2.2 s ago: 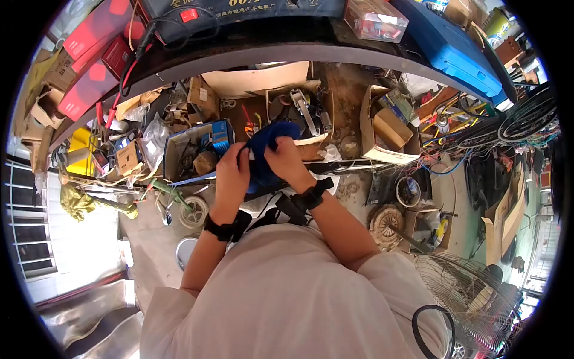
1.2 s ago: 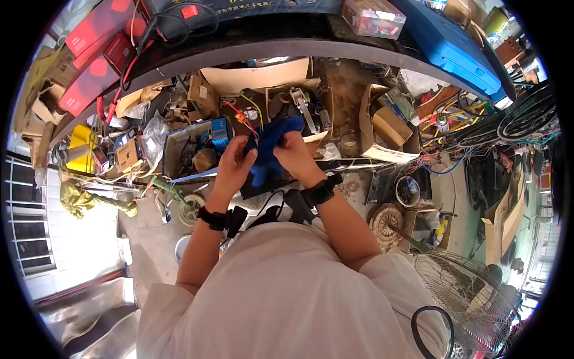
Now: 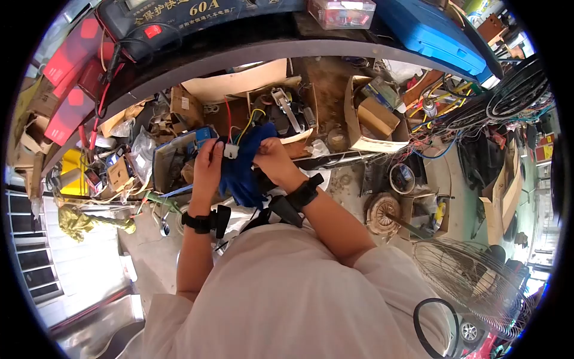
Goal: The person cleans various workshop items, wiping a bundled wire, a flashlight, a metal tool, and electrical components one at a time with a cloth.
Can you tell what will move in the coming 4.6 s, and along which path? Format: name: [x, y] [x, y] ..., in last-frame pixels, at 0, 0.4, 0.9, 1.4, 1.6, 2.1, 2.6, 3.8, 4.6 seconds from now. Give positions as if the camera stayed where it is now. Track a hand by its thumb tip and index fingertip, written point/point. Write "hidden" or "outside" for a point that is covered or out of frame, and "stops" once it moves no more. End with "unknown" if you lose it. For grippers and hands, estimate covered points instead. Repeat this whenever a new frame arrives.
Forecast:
blue cloth: [245, 166] [261, 143] [270, 146] [348, 141] [385, 145] [425, 167] [445, 152] [329, 157] [401, 178]
electrical component with colored wires and white connector: [231, 148] [239, 144] [253, 134] [266, 87] [276, 84] [271, 105] [265, 111] stops
small brown cardboard box: [189, 171] [189, 171] [189, 171] [189, 171] [189, 171] [189, 171] [189, 171] [202, 145] hidden
left hand: [221, 144]/[222, 143] [238, 148]/[230, 137] [251, 135]/[257, 134] [262, 84]/[265, 83] [274, 78]/[276, 79] [268, 109]/[265, 109] [237, 156]/[235, 153] [197, 149]/[201, 143] [313, 81]/[306, 79]
right hand: [246, 155]/[242, 152] [256, 147]/[251, 142] [267, 145]/[267, 136] [346, 145]/[335, 126] [364, 153]/[363, 136] [414, 168]/[417, 157] [406, 166]/[414, 159] [334, 160]/[339, 148] [401, 180]/[406, 173]

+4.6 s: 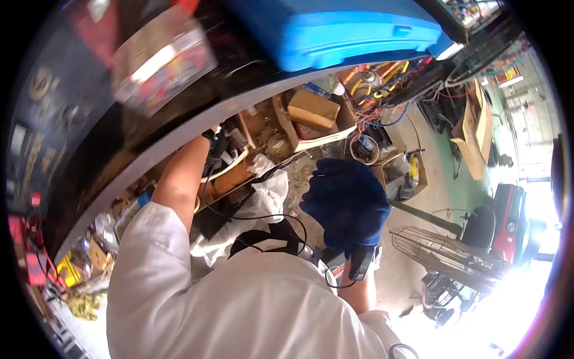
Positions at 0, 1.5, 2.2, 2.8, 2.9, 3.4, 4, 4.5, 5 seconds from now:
blue cloth: [346, 203] [235, 199] [183, 238] [165, 249] [167, 250] [167, 249] [201, 210] [212, 202] [205, 210]
long thin metal rod: hidden hidden hidden hidden hidden [143, 262] [172, 260] [162, 231] [154, 207]
left hand: [226, 102]/[220, 101] [152, 244]/[140, 242] [139, 237]/[132, 234] [130, 247]/[130, 247] [123, 248]/[124, 249] [118, 260]/[116, 257] [157, 240]/[152, 231] [211, 236]/[196, 211] [150, 245]/[154, 223]
right hand: [347, 205]/[351, 195] [226, 192]/[219, 178] [174, 240]/[164, 223] [162, 249]/[149, 234] [162, 249]/[149, 233] [160, 250]/[145, 235] [187, 207]/[179, 187] [202, 201]/[200, 189] [232, 178]/[232, 173]

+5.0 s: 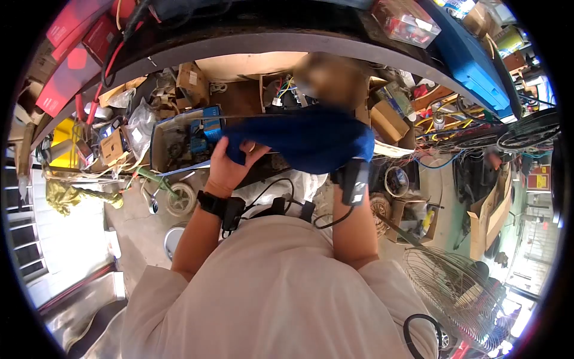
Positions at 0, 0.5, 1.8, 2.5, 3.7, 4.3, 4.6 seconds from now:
blue cloth: [305, 139] [272, 133] [270, 129] [273, 145] [281, 154] [285, 143] [306, 134]
long thin metal rod: [240, 116] [264, 124] [191, 127] [292, 119] hidden hidden hidden
left hand: [234, 139]/[250, 122] [230, 119]/[222, 100] [220, 126]/[218, 116] [223, 141]/[220, 135] [274, 126]/[275, 131] [269, 112]/[271, 115] [269, 106]/[270, 110]
right hand: [334, 128]/[334, 125] [269, 132]/[277, 113] [275, 128]/[279, 109] [276, 138]/[279, 126] [269, 155]/[268, 147] [270, 136]/[269, 122] [289, 119]/[291, 106]

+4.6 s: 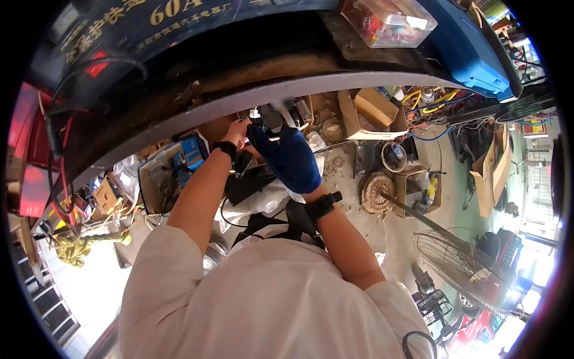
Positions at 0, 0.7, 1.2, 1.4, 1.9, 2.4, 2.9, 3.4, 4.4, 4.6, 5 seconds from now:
blue cloth: [289, 158] [322, 175] [360, 187] [365, 192] [388, 193] [387, 189] [326, 217] [301, 232] [293, 196] [291, 179] [278, 192]
long thin metal rod: hidden [288, 156] [287, 157] [288, 157] [269, 163] [269, 163] [269, 163] [269, 163] hidden hidden hidden
black hose with metal end fittings: hidden hidden hidden hidden hidden hidden hidden [170, 170] [242, 179] [260, 212] [275, 210]
left hand: [247, 119]/[249, 123] [261, 145]/[264, 150] [255, 153]/[257, 156] [255, 152]/[257, 155] [202, 172]/[199, 166] [178, 183]/[173, 174] [172, 171]/[173, 165] [166, 172]/[163, 168] [249, 170]/[245, 151] [259, 188]/[265, 167] [230, 206]/[233, 185]
right hand: [267, 147]/[266, 131] [316, 178]/[318, 166] [356, 189]/[358, 163] [359, 194]/[361, 168] [386, 194]/[398, 169] [380, 185]/[408, 160] [325, 216]/[348, 187] [277, 235]/[269, 206] [277, 190]/[268, 163] [284, 191]/[280, 161] [282, 199]/[285, 165]

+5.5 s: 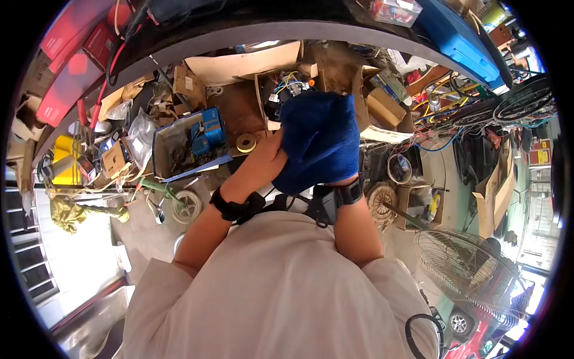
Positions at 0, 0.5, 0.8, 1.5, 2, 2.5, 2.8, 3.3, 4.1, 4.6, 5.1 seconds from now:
blue cloth: [318, 141] [326, 139] [333, 131] [343, 126] [353, 144] [320, 139] [320, 148] [282, 157] [305, 113] [300, 118] [316, 112]
black hose with metal end fittings: [314, 136] [347, 102] [342, 107] [367, 110] [382, 113] [330, 89] [338, 92] [260, 108] [301, 86] hidden hidden
left hand: [286, 151]/[297, 129] [308, 162]/[316, 138] [272, 153]/[283, 133] [297, 154]/[300, 134] [311, 160]/[319, 145] [306, 153]/[310, 142] [281, 147]/[276, 140] [264, 116]/[266, 119] [250, 165]/[247, 158] [238, 176]/[234, 171] [181, 155]/[176, 151]
right hand: [292, 125]/[305, 104] [312, 138]/[321, 100] [313, 138]/[335, 99] [307, 126]/[317, 117] [372, 114]/[366, 110] [298, 136]/[302, 127] [307, 134]/[318, 126] [274, 155]/[263, 136] [296, 109]/[295, 100] [287, 112]/[287, 104] [308, 110]/[306, 98]

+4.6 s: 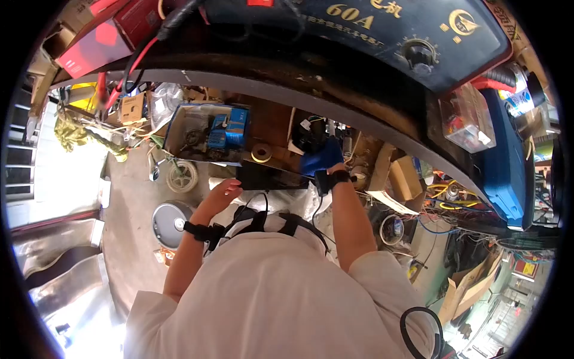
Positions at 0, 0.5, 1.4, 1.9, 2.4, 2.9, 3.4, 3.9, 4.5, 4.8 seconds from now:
blue cloth: [322, 158] [339, 173] [272, 198] [247, 191] [276, 195] [336, 200] [297, 188] [259, 201] [278, 197] [269, 191]
thin dark metal rod: hidden hidden [168, 116] [216, 122] [311, 140] [325, 189] [268, 210] [169, 135] [184, 163] [250, 174]
left hand: [239, 191]/[238, 183] [195, 143]/[192, 136] [168, 135]/[169, 134] [206, 168]/[205, 164] [252, 198]/[250, 198] [262, 218]/[260, 214] [248, 189]/[249, 177] [174, 137]/[186, 140] [187, 150]/[190, 147] [228, 183]/[232, 178]
right hand: [313, 147]/[317, 138] [332, 168]/[336, 154] [278, 194]/[276, 177] [229, 199]/[238, 170] [259, 188]/[259, 177] [322, 179]/[325, 176] [272, 185]/[276, 170] [245, 187]/[243, 175] [258, 199]/[265, 175] [252, 191]/[255, 171]

